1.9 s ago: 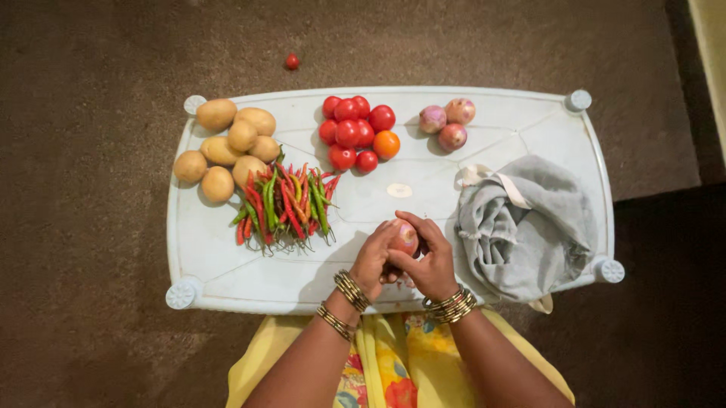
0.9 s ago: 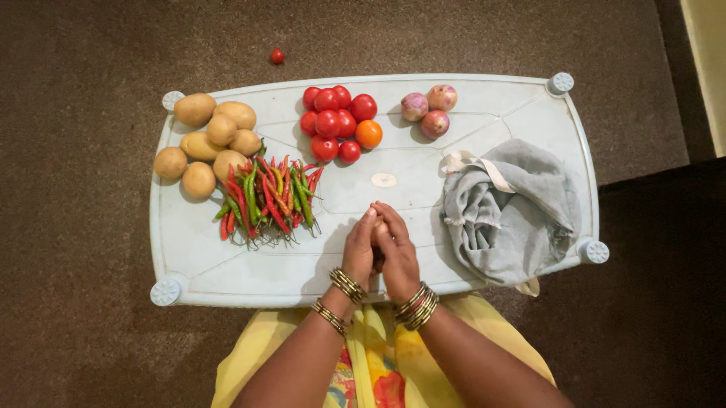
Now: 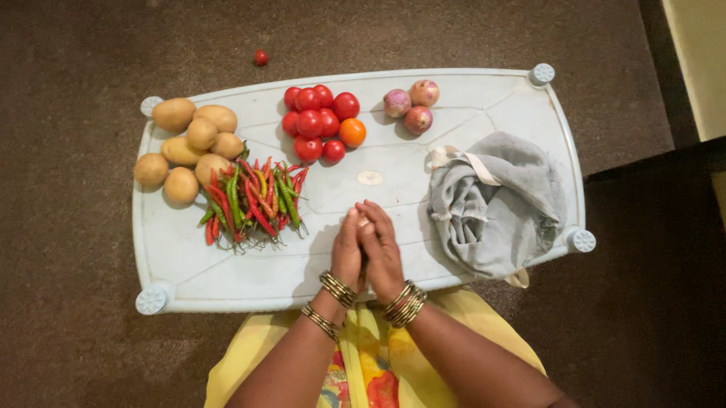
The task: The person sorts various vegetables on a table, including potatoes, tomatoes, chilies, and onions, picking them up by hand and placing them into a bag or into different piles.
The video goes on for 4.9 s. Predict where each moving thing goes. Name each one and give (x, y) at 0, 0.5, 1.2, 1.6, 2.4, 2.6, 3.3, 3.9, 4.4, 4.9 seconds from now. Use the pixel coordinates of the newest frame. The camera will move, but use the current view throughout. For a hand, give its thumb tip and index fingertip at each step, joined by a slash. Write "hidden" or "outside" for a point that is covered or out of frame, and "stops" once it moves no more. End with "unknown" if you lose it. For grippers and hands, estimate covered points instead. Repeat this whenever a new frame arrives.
pinkish-red onion: (364, 228) (387, 252) (378, 242) (375, 232) (387, 240) (360, 217) (382, 219) (398, 239) (384, 233) (378, 222)
left hand: (351, 212)/(371, 218) (383, 232)/(392, 244) (372, 220)/(384, 235) (366, 218)/(380, 225) (381, 223)/(393, 233) (359, 212)/(369, 208) (378, 226)/(379, 214) (396, 250)/(398, 228) (390, 252)/(387, 223) (380, 236)/(372, 216)
right hand: (366, 225)/(359, 208) (383, 213)/(371, 231) (387, 214)/(366, 219) (389, 209)/(365, 212) (390, 209)/(374, 219) (378, 218)/(365, 203) (413, 195)/(376, 201) (429, 189)/(387, 225) (403, 218)/(376, 225) (404, 201)/(374, 205)

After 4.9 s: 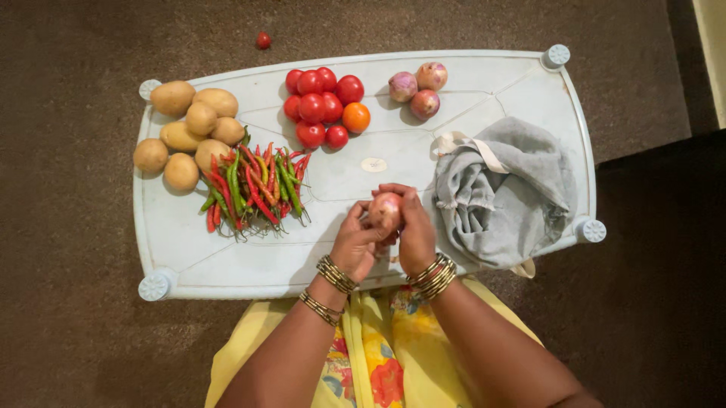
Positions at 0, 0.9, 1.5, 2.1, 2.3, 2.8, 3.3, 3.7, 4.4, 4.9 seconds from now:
pinkish-red onion: (386, 211) (374, 214) (387, 211) (397, 220) (382, 210) (399, 223) (402, 232) (379, 217) (379, 215) (389, 217)
left hand: (388, 226)/(380, 204) (382, 216)/(378, 205) (385, 218)/(382, 201) (392, 229)/(393, 210) (383, 217)/(378, 205) (396, 235)/(392, 211) (400, 236)/(403, 210) (383, 218)/(380, 211) (387, 225)/(385, 205) (388, 225)/(391, 211)
right hand: (414, 190)/(383, 194) (386, 200)/(372, 197) (412, 194)/(382, 194) (408, 191)/(388, 199) (401, 195)/(384, 191) (409, 194)/(393, 203) (403, 198)/(396, 208) (389, 201)/(376, 199) (391, 199)/(379, 197) (405, 193)/(383, 198)

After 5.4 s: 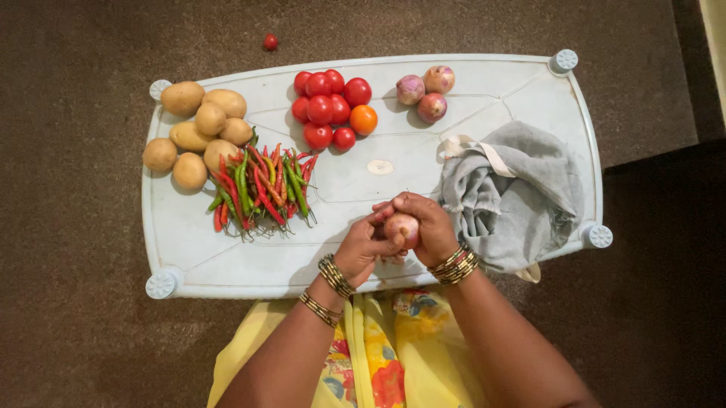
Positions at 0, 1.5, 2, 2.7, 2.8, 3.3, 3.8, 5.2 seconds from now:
pinkish-red onion: (402, 230) (378, 200) (383, 205) (382, 206) (382, 206) (381, 206) (381, 206) (381, 200)
left hand: (400, 238)/(401, 218) (364, 195)/(376, 178) (373, 206)/(380, 184) (374, 206)/(380, 185) (375, 206)/(381, 185) (374, 205)/(380, 184) (372, 205)/(378, 185) (384, 218)/(375, 186)
right hand: (402, 199)/(390, 211) (401, 199)/(398, 187) (401, 204)/(402, 194) (401, 203)/(402, 194) (400, 204)/(402, 194) (400, 202)/(402, 193) (402, 200)/(401, 194) (405, 199)/(401, 204)

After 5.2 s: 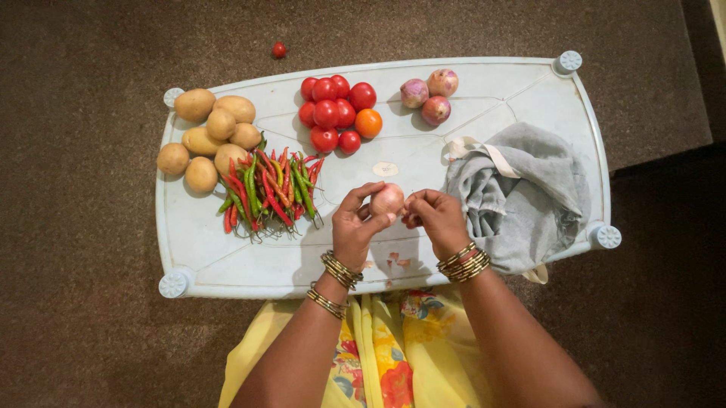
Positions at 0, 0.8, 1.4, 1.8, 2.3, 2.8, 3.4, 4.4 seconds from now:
pinkish-red onion: (387, 201) (395, 220) (384, 205) (407, 225) (390, 210) (404, 220) (388, 202) (389, 201)
left hand: (390, 218)/(380, 187) (382, 208)/(392, 203) (373, 204)/(378, 193) (398, 230)/(404, 211) (388, 218)/(385, 203) (406, 235)/(400, 203) (389, 213)/(383, 190) (370, 199)/(380, 187)
right hand: (411, 200)/(407, 205) (382, 228)/(379, 199) (369, 233)/(385, 184) (395, 253)/(390, 224) (405, 196)/(390, 188) (412, 192)/(391, 189) (402, 195)/(392, 182) (383, 222)/(390, 177)

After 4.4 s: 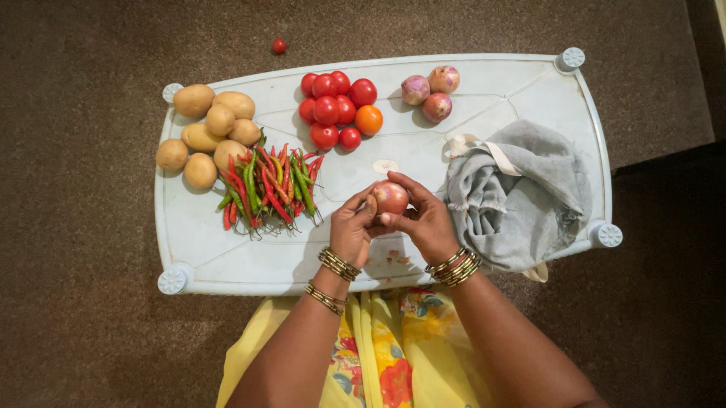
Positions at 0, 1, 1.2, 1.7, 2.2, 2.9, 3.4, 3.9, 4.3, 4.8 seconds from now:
pinkish-red onion: (389, 198) (383, 196) (382, 196) (392, 200) (398, 214) (396, 218) (391, 209) (394, 216) (396, 213) (396, 210)
left hand: (370, 196)/(380, 185) (359, 192)/(378, 190) (359, 193)/(375, 189) (379, 209)/(385, 200) (395, 219)/(400, 206) (396, 221)/(400, 208) (383, 214)/(392, 203) (401, 226)/(399, 202) (376, 212)/(393, 204) (392, 214)/(389, 200)
right hand: (383, 220)/(390, 174) (402, 195)/(397, 180) (397, 200)/(396, 178) (409, 190)/(400, 178) (382, 239)/(383, 193) (383, 241)/(385, 204) (377, 232)/(380, 188) (380, 237)/(384, 200) (386, 241)/(381, 194) (382, 227)/(384, 189)

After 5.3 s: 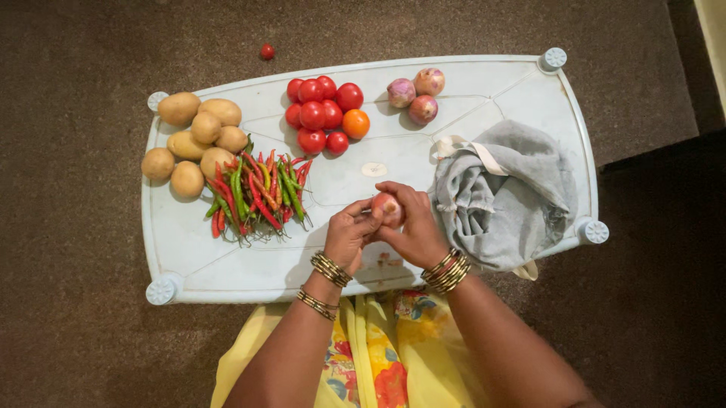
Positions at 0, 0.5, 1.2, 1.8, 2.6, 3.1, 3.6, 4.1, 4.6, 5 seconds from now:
pinkish-red onion: (388, 210) (382, 201) (382, 197) (376, 198) (428, 172) (473, 100) (470, 102) stops
red tomato: (313, 114) (313, 114) (313, 114) (313, 114) (313, 114) (313, 114) (313, 114) (323, 122) (365, 203) (373, 213)
left hand: (379, 210)/(383, 202) (370, 200)/(377, 191) (360, 198)/(371, 195) (369, 202)/(372, 186) (356, 191)/(365, 188) (356, 190)/(365, 189) (358, 190)/(365, 191) (352, 187)/(361, 188) (362, 187)/(379, 189) (371, 191)/(385, 192)
right hand: (380, 230)/(381, 190) (376, 224)/(384, 187) (397, 200)/(394, 181) (377, 220)/(387, 181) (416, 181)/(440, 155) (463, 93)/(493, 84) (417, 93)/(431, 80) (320, 132)/(320, 107) (354, 222)/(362, 192) (368, 222)/(364, 188)

